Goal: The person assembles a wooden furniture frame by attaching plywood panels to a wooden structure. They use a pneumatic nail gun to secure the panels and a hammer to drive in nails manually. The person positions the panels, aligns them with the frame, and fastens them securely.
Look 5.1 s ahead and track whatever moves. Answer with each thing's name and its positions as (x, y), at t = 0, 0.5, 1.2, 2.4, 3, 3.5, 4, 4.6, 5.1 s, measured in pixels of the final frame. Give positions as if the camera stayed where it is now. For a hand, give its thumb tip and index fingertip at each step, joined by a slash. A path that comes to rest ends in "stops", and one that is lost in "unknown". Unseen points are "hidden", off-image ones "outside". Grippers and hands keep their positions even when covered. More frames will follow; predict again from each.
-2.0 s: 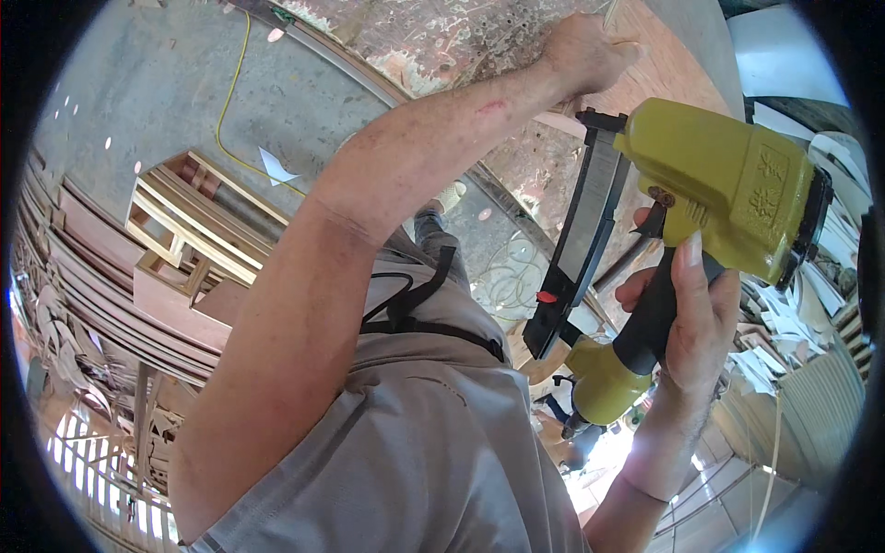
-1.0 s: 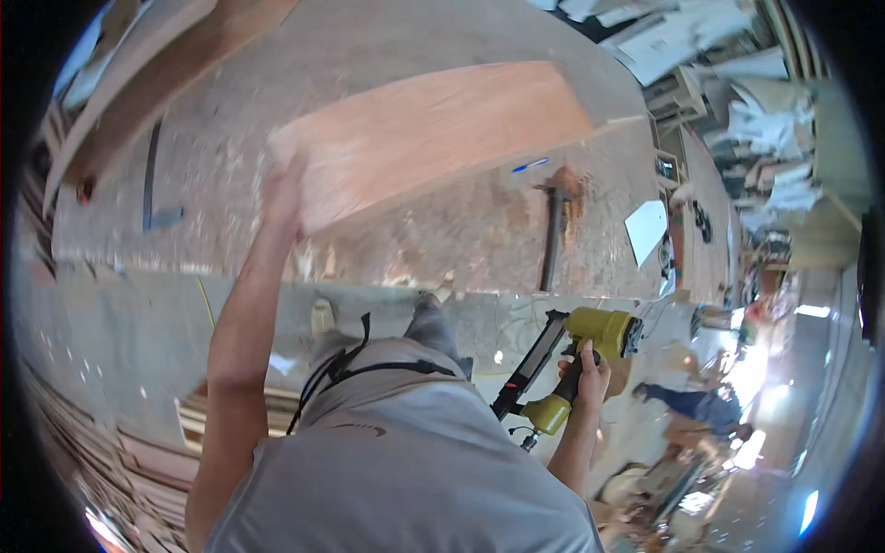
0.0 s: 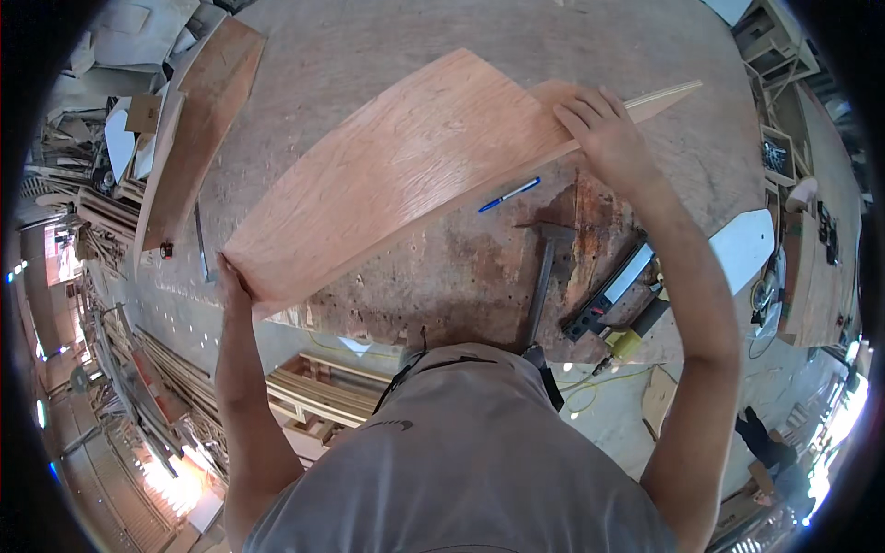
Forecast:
curved plywood panel assembly: (408, 169) (401, 173) (390, 176) (382, 203) (385, 202) (388, 202) (388, 205) (386, 201) (369, 224)
left hand: (215, 249)/(237, 250) (233, 235)/(221, 259) (340, 149)/(312, 159) (330, 144)/(304, 156) (326, 146)/(304, 159) (327, 146)/(303, 164) (329, 146)/(306, 160) stops
right hand: (575, 146)/(560, 105) (568, 143)/(557, 111) (588, 138)/(574, 106) (593, 130)/(577, 98) (590, 131)/(571, 101) (594, 126)/(568, 92) (596, 128)/(573, 98) (592, 128)/(568, 91) (678, 312)/(674, 313)

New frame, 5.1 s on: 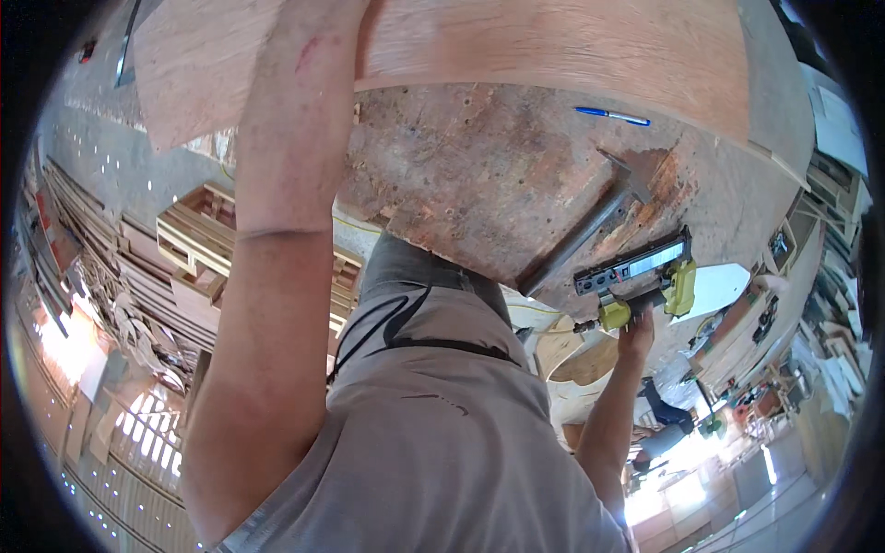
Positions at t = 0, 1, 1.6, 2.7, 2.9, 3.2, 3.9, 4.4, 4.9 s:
yellow-green pneumatic nail gun: (646, 286) (311, 321) (237, 309) (264, 272) (301, 270) (490, 349) (661, 343) (665, 276) (729, 280)
curved plywood panel assembly: (456, 39) (484, 16) (485, 10) (488, 11) (481, 12) (483, 24) (552, 5) (638, 40) (665, 62)
right hand: (655, 308)/(645, 303) (633, 379)/(723, 278) (586, 321)/(688, 228) (538, 298)/(618, 237) (541, 302)/(604, 238) (634, 377)/(702, 321) (664, 336)/(665, 330) (666, 285)/(667, 280) (736, 152)/(752, 122)

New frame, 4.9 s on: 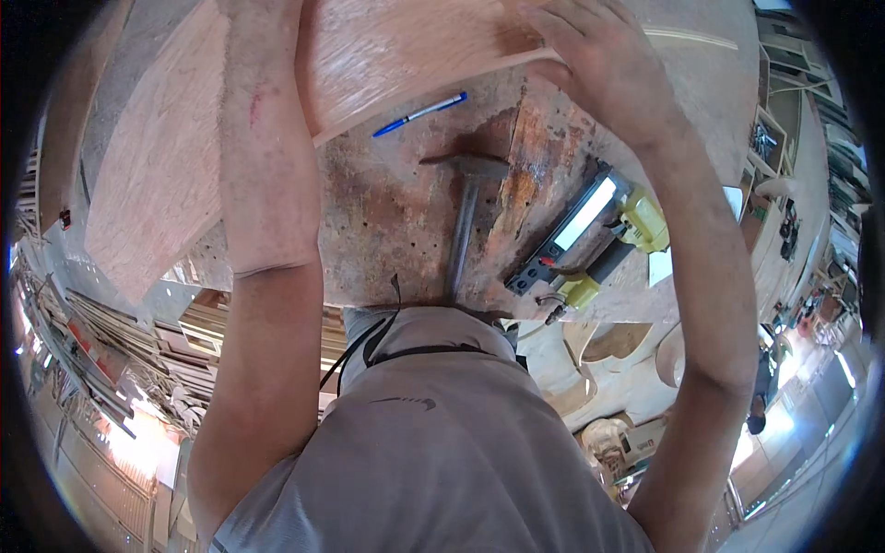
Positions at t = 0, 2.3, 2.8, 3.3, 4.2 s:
yellow-green pneumatic nail gun: (606, 242) (576, 134) (605, 137) (668, 217) (593, 287)
curved plywood panel assembly: (346, 62) hidden hidden (362, 69) (282, 99)
right hand: (539, 67)/(526, 13) (690, 213)/(699, 149) (684, 208)/(687, 150) (691, 273)/(711, 227) (583, 288)/(595, 264)

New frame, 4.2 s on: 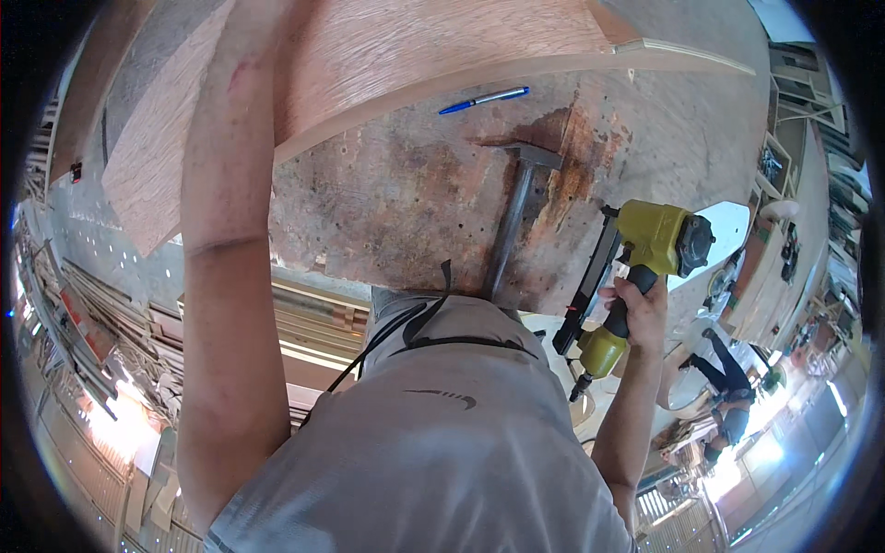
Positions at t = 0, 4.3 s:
yellow-green pneumatic nail gun: (633, 274) (663, 137)
curved plywood panel assembly: (366, 55) (380, 75)
right hand: (621, 278)/(630, 258) (700, 167)/(717, 143)

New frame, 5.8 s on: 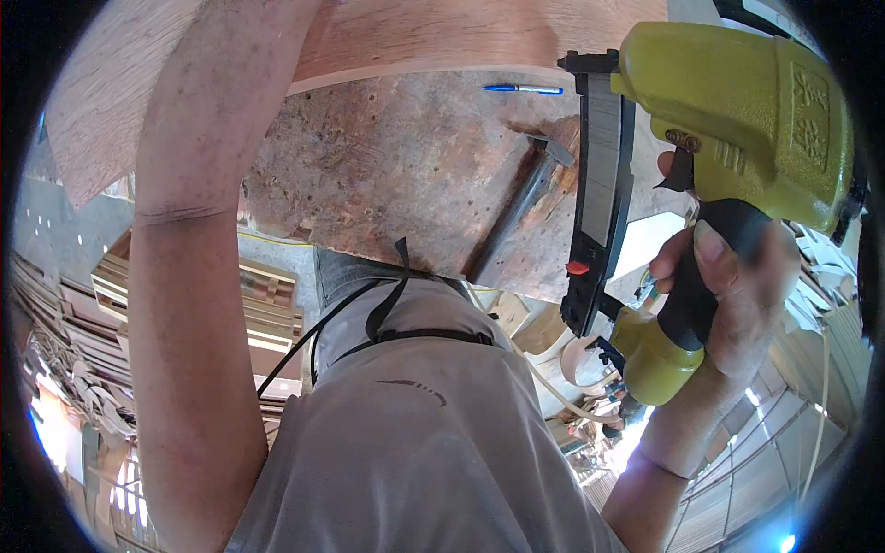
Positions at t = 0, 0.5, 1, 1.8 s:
yellow-green pneumatic nail gun: (684, 173) (679, 168) (691, 176) (640, 162)
right hand: (704, 225)/(709, 202) (703, 213)/(708, 189) (720, 219)/(718, 184) (668, 237)/(681, 192)

